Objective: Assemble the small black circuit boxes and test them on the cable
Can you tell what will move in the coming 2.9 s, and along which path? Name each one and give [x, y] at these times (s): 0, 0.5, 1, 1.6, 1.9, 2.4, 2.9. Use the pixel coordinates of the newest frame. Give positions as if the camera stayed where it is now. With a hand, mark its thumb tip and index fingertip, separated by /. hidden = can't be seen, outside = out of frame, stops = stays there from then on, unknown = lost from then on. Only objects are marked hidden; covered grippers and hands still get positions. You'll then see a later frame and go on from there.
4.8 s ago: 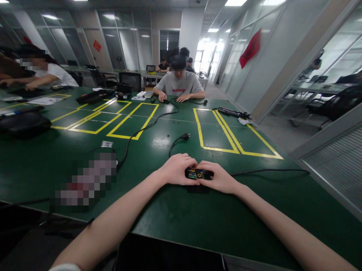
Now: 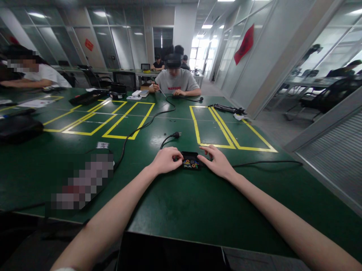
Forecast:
black box lid: [190, 155] [192, 155] [192, 157] [192, 163] [193, 163] [193, 163] [195, 165]
left hand: [180, 160]/[182, 161] [183, 158]/[185, 152] [183, 158]/[184, 155] [187, 170]/[190, 161] [190, 170]/[190, 165] [192, 168]/[191, 162] [195, 171]/[193, 163]
right hand: [198, 156]/[196, 154] [198, 160]/[196, 153] [198, 161]/[195, 156] [197, 172]/[193, 163] [196, 170]/[191, 164] [197, 169]/[193, 163] [199, 171]/[200, 168]

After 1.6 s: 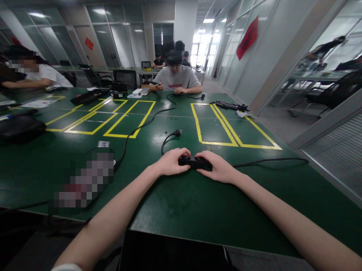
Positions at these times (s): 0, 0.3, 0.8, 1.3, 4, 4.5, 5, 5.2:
circuit board with black power cable: [194, 165] [194, 164] [195, 163] [196, 166] [258, 141] [249, 142] [240, 143] [207, 154]
black box bottom shell: [194, 167] [194, 166] [195, 166] [196, 168] [250, 142] [239, 143] [229, 144] [206, 161]
black box lid: [193, 161] [194, 161] [195, 161] [196, 163] hidden hidden hidden [203, 148]
left hand: [188, 168]/[191, 159] [191, 168]/[192, 163] [194, 167]/[192, 160] [197, 170]/[194, 162] [190, 166]/[191, 164] [190, 166]/[191, 164] [191, 166]/[192, 164] [195, 168]/[192, 162]
right hand: [198, 170]/[194, 161] [197, 168]/[192, 162] [198, 167]/[194, 162] [201, 169]/[201, 166] [252, 144]/[255, 141] unknown

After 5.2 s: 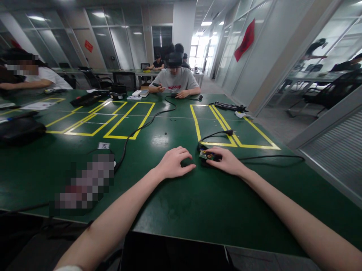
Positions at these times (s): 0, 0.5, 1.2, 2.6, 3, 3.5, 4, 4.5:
circuit board with black power cable: [207, 155] [195, 166] [194, 166] [191, 163] [190, 163] [192, 172] [192, 168] [191, 169]
black box bottom shell: [206, 162] [197, 180] [197, 180] [197, 180] [197, 180] [192, 177] [192, 172] [191, 172]
black box lid: [203, 148] [198, 150] [190, 154] stops
left hand: [195, 168]/[192, 163] [195, 180]/[194, 164] [190, 181]/[194, 160] [182, 162]/[187, 157] [183, 161]/[187, 157] [183, 169]/[184, 171] [182, 167]/[183, 167] [184, 175]/[180, 170]
right hand: [207, 161]/[203, 155] [195, 170]/[192, 165] [195, 169]/[190, 165] [196, 168]/[189, 158] [196, 165]/[191, 156] [203, 170]/[203, 173] [202, 169]/[202, 170] [200, 173]/[202, 174]

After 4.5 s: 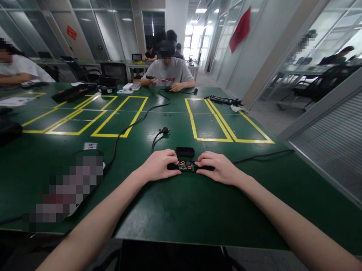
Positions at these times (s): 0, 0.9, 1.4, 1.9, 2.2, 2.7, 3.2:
circuit board with black power cable: [186, 166] [187, 167] [187, 167] [188, 167] [189, 165] [196, 171] [238, 126]
black box bottom shell: [186, 170] [188, 171] [188, 171] [188, 169] [189, 167] [196, 173] [238, 126]
black box lid: [185, 151] [188, 157] [189, 159] [188, 164] [189, 163] [194, 169] [240, 128]
left hand: [180, 173]/[175, 168] [185, 176]/[187, 149] [185, 175]/[186, 159] [186, 170]/[185, 162] [189, 169]/[186, 164] [193, 173]/[190, 165] [184, 168]/[188, 160]
right hand: [196, 171]/[197, 171] [195, 160]/[193, 153] [196, 163]/[194, 159] [192, 170]/[186, 162] [193, 169]/[190, 164] [197, 175]/[197, 167] [241, 123]/[241, 130]

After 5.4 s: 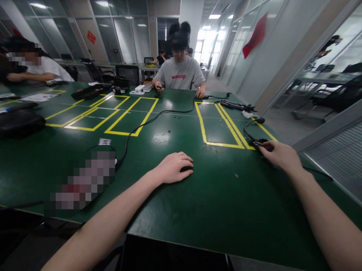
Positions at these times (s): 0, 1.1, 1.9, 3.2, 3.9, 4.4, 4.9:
circuit board with black power cable: [262, 144] hidden [200, 174] [192, 167] [190, 176] [193, 171] [193, 174]
black box bottom shell: [257, 146] hidden [196, 194] [196, 194] [190, 181] [193, 175] [193, 177]
left hand: [192, 172]/[193, 171] [191, 171]/[192, 170] [189, 183]/[194, 171] [186, 166]/[188, 165] [182, 174]/[184, 175] [185, 178]/[185, 169] [184, 171]/[185, 172]

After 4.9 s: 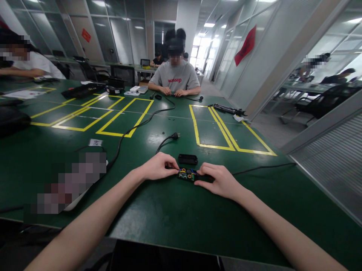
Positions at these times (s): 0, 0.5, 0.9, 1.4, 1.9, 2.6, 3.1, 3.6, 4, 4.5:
black box lid: [188, 159] [188, 159] [188, 159] [188, 159] [190, 159] [186, 165] [191, 169] [191, 169] [191, 170] [191, 173]
left hand: [178, 172]/[179, 173] [179, 169]/[178, 173] [180, 169]/[179, 172] [177, 167]/[180, 168] [185, 178]/[190, 153] [184, 178]/[188, 163] [185, 177]/[189, 165] [189, 175]/[186, 171] [191, 179]/[188, 172] [190, 180]/[188, 171]
right hand: [195, 182]/[202, 180] [195, 179]/[203, 179] [196, 179]/[201, 177] [200, 172]/[201, 177] [194, 163]/[192, 157] [194, 168]/[197, 167] [198, 176]/[198, 171] [193, 176]/[190, 169] [192, 177]/[190, 171] [193, 179]/[198, 176]

